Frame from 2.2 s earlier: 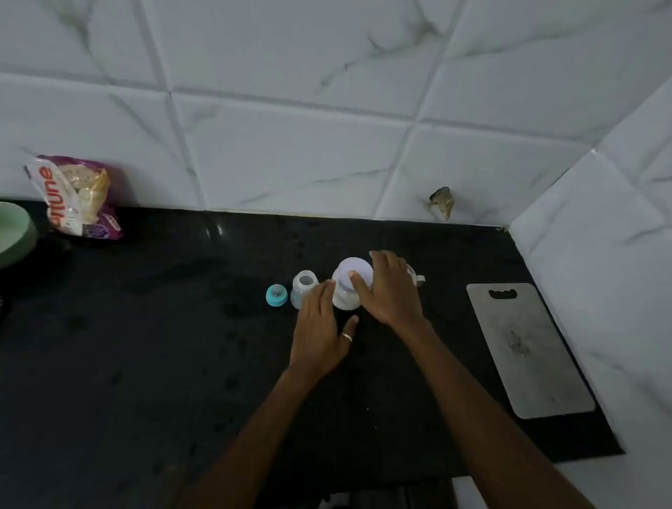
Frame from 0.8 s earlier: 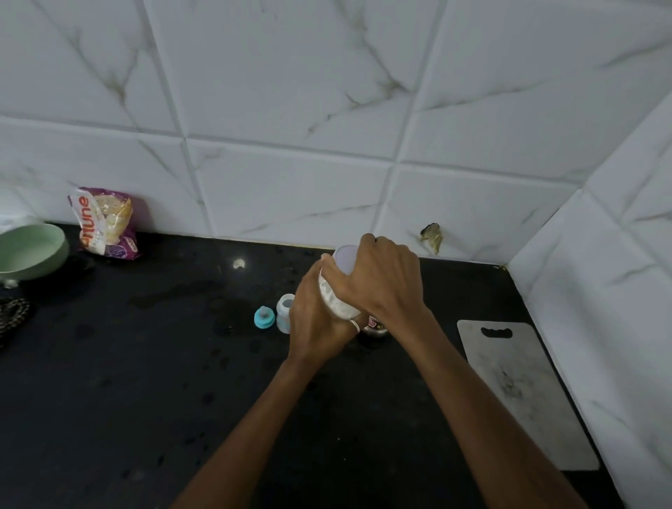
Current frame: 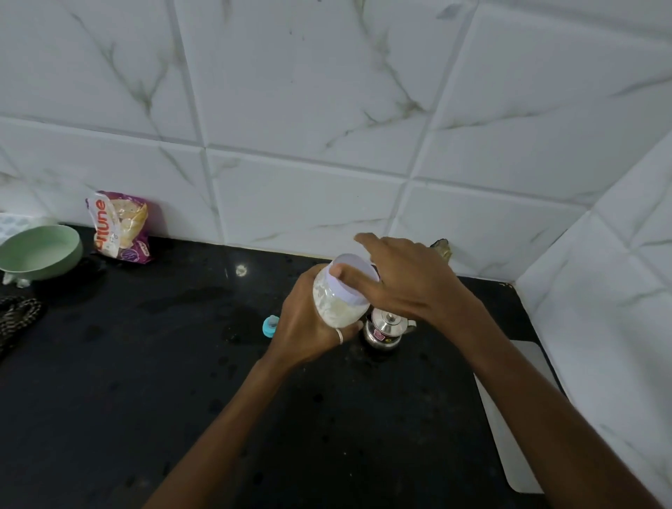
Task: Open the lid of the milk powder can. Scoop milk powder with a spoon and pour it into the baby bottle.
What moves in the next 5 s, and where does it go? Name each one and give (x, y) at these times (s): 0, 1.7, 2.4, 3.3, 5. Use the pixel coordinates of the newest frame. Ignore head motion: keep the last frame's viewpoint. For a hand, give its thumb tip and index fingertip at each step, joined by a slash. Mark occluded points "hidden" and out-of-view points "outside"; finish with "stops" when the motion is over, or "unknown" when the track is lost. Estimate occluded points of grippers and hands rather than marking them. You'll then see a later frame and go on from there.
clear milk powder jar: (337, 301) (326, 299) (323, 300) (328, 308) (324, 366)
round lavender lid: (354, 277) (344, 280) (341, 278) (381, 290) hidden
left hand: (360, 328)/(331, 269) (324, 319)/(331, 307) (323, 324)/(329, 317) (355, 334)/(339, 291) (342, 383)/(315, 341)
right hand: (337, 269)/(357, 242) (337, 299)/(327, 252) (325, 293)/(326, 246) (365, 295)/(393, 255) (332, 371)/(339, 362)

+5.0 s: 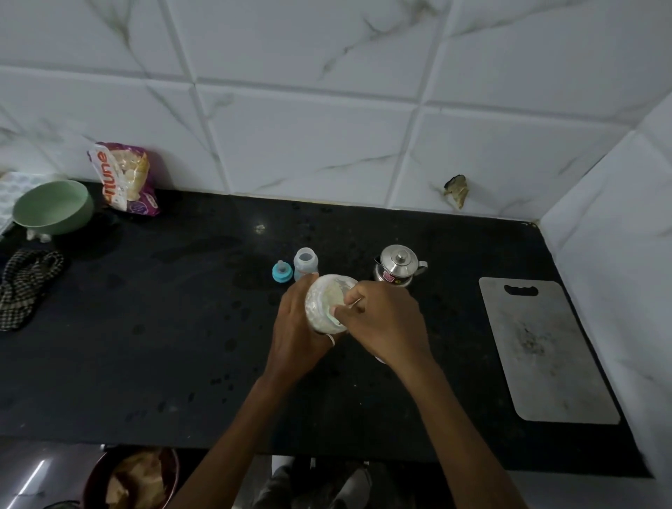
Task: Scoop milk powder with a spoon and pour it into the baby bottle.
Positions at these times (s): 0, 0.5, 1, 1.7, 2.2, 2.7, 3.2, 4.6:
clear milk powder jar: (328, 303) (320, 295) (323, 290) (324, 287) (326, 287) (325, 279) (351, 265) (350, 266)
pale green measuring scoop: hidden (329, 287) (336, 279) (334, 290) (337, 284) (350, 269) (382, 236) (380, 229)
left hand: (346, 319)/(319, 281) (341, 311)/(319, 271) (334, 311)/(312, 271) (334, 315)/(309, 262) (342, 304)/(319, 269) (345, 304)/(321, 261) (377, 291)/(351, 249) (346, 309)/(313, 282)
right hand: (334, 306)/(342, 298) (358, 298)/(340, 287) (359, 285)/(351, 279) (351, 290)/(349, 299) (357, 282)/(351, 277) (379, 277)/(375, 267) (408, 247)/(408, 237) (403, 243)/(404, 235)

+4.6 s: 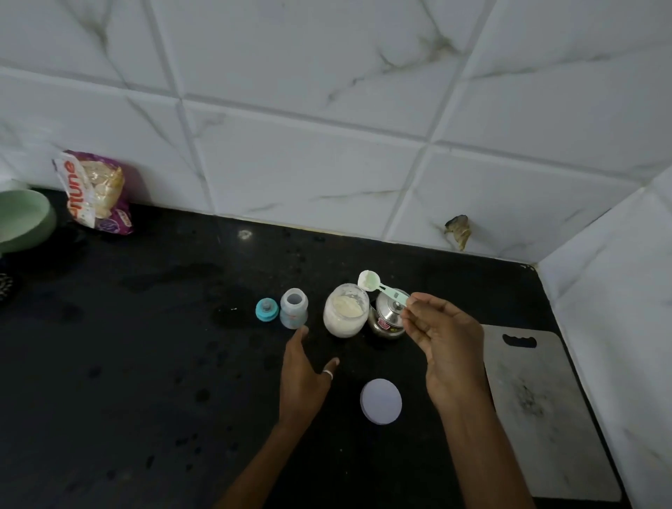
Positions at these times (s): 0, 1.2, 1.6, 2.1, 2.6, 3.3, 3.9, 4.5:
pale green measuring scoop: (383, 288) (359, 232) (362, 166) (353, 155) (338, 158) (312, 165) (303, 173) (346, 164)
small clear baby bottle: (294, 309) (305, 256) (300, 210) (305, 197) (305, 194) (304, 195) (304, 198) (304, 207)
left hand: (337, 361)/(301, 326) (328, 268)/(308, 234) (332, 224)/(291, 166) (337, 214)/(291, 154) (337, 210)/(290, 150) (335, 211)/(292, 152) (336, 213)/(294, 156) (333, 224)/(292, 167)
right hand: (408, 305)/(410, 297) (400, 247)/(401, 241) (417, 181)/(417, 173) (410, 167)/(414, 157) (398, 163)/(396, 150) (385, 196)/(369, 172) (393, 204)/(363, 185) (405, 183)/(408, 168)

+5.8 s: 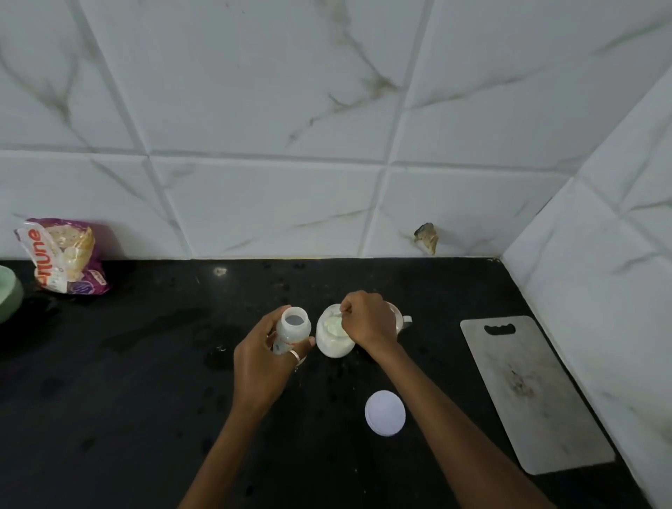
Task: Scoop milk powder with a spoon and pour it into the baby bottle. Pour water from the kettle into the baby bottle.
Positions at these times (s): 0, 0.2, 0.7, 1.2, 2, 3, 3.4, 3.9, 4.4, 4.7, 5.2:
small clear baby bottle: (292, 331) (294, 335) (301, 330) (336, 332) (346, 352) (347, 273) (338, 221) (320, 174) (298, 182) (284, 187) (293, 191)
small steel kettle: (396, 319) (396, 319) (396, 319) (396, 319) (393, 324) (523, 193) (636, 96) (627, 26) (490, 43) (457, 46) (452, 41)
left hand: (315, 343)/(294, 313) (316, 347)/(296, 315) (322, 344)/(301, 311) (353, 347)/(339, 309) (364, 366)/(348, 330) (371, 283)/(346, 240) (371, 221)/(336, 172) (357, 170)/(315, 112) (332, 180)/(290, 127) (319, 185)/(275, 133) (327, 188)/(283, 135)
right hand: (352, 311)/(341, 308) (347, 316)/(341, 314) (358, 304)/(349, 300) (417, 295)/(413, 298) (399, 305)/(398, 325) (512, 154)/(512, 173) (576, 55)/(623, 93) (553, 4)/(612, 38) outside outside outside

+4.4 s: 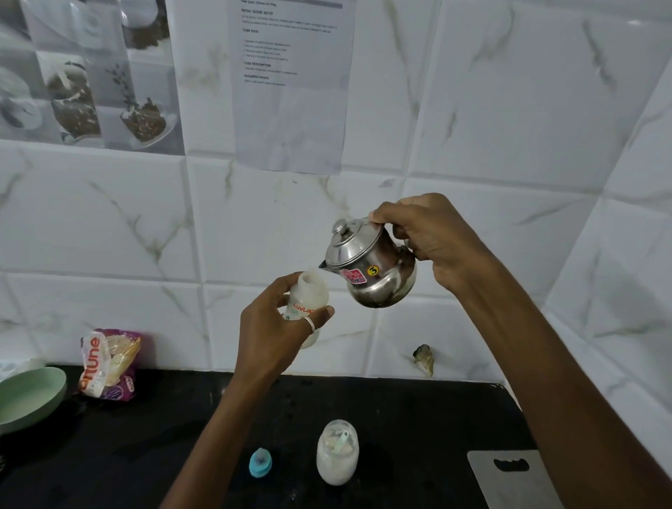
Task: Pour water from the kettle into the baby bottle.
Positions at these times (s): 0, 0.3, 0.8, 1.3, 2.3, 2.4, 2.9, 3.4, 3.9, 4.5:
small clear baby bottle: (307, 307) (298, 311) (304, 313) (304, 315) (301, 320) stops
small steel kettle: (372, 264) (358, 265) (353, 265) (351, 259) (349, 260) (348, 259) (347, 259) (344, 259) (343, 256) (340, 255)
left hand: (328, 307)/(305, 275) (320, 310)/(296, 278) (325, 312)/(300, 279) (324, 314)/(298, 281) (321, 320)/(295, 286) stops
right hand: (373, 216)/(388, 221) (355, 222)/(373, 223) (342, 222)/(367, 221) (341, 218)/(363, 215) (342, 216)/(371, 210) (341, 216)/(371, 210) (340, 214)/(366, 211) (337, 215)/(356, 212) (334, 212)/(358, 208) (334, 212)/(368, 199)

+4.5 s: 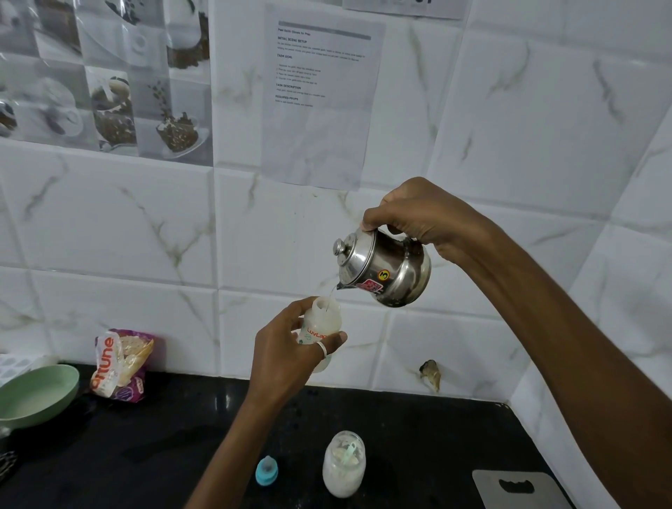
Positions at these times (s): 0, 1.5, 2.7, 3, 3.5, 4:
right hand: (363, 228)/(397, 217) (363, 221)/(398, 210) (359, 220)/(387, 209) stops

